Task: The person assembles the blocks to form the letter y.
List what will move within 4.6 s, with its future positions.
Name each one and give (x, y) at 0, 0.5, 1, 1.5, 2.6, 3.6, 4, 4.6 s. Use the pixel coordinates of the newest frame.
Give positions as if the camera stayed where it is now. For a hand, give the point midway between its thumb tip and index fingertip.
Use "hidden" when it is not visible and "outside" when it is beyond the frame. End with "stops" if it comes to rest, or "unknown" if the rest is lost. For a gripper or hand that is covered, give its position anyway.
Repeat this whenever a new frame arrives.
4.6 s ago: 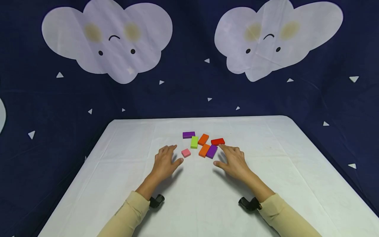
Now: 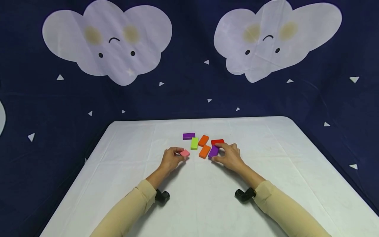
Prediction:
small pink block: (185, 153) (190, 157) (197, 165) (203, 172) (207, 178) stops
purple rectangular block: (214, 152) (215, 153) (216, 155) (216, 156) (217, 161) (217, 164) stops
left hand: (185, 155) (189, 158) (197, 166) (203, 173) (208, 180) (207, 181) (205, 179) (205, 177)
right hand: (215, 152) (216, 153) (217, 155) (218, 156) (217, 161) (218, 164) (218, 163) (219, 162)

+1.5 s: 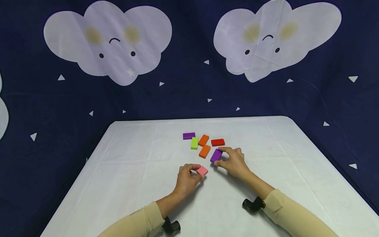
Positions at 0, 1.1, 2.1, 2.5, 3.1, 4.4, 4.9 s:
small pink block: (203, 171) (207, 178) stops
purple rectangular block: (216, 156) (216, 160) (216, 163) (217, 164) (217, 164) (216, 165) (215, 167)
left hand: (203, 172) (207, 179) (207, 181) (205, 178) (205, 177) (207, 179) (208, 179)
right hand: (218, 156) (217, 160) (218, 164) (218, 162) (219, 161) (220, 163) (217, 165)

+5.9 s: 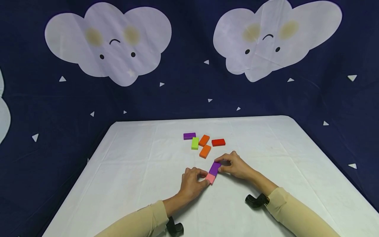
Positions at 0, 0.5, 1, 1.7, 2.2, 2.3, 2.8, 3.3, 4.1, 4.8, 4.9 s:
left hand: (209, 178) (209, 179) (209, 179) (210, 179) (210, 179) (210, 179) (209, 178) (209, 174) (215, 173) stops
right hand: (217, 167) (218, 167) (217, 166) (217, 166) (217, 166) (217, 166) (217, 165) (218, 160) (220, 152) (221, 146) (221, 144)

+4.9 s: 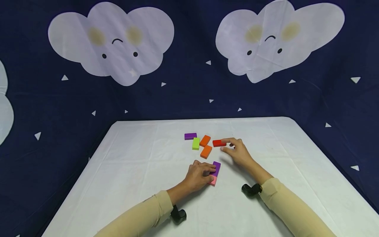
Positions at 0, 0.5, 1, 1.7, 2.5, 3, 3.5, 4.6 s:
red rectangular block: (219, 143) (219, 143) (219, 143) (220, 143) (220, 143) (220, 143) (221, 149) (222, 156)
right hand: (222, 145) (224, 139) (224, 139) (222, 140) (223, 142) (224, 142) (224, 147) (225, 154)

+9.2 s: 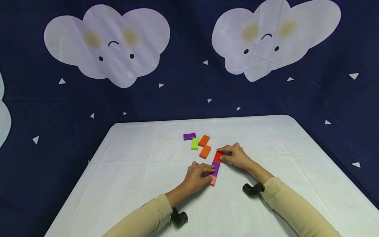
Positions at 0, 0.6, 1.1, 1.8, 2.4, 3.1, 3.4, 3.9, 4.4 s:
left hand: (214, 175) (214, 175) (213, 171) (201, 163) (197, 160) (197, 155) (201, 153) (204, 152) (206, 153)
right hand: (219, 154) (219, 154) (219, 152) (216, 159) (214, 164) stops

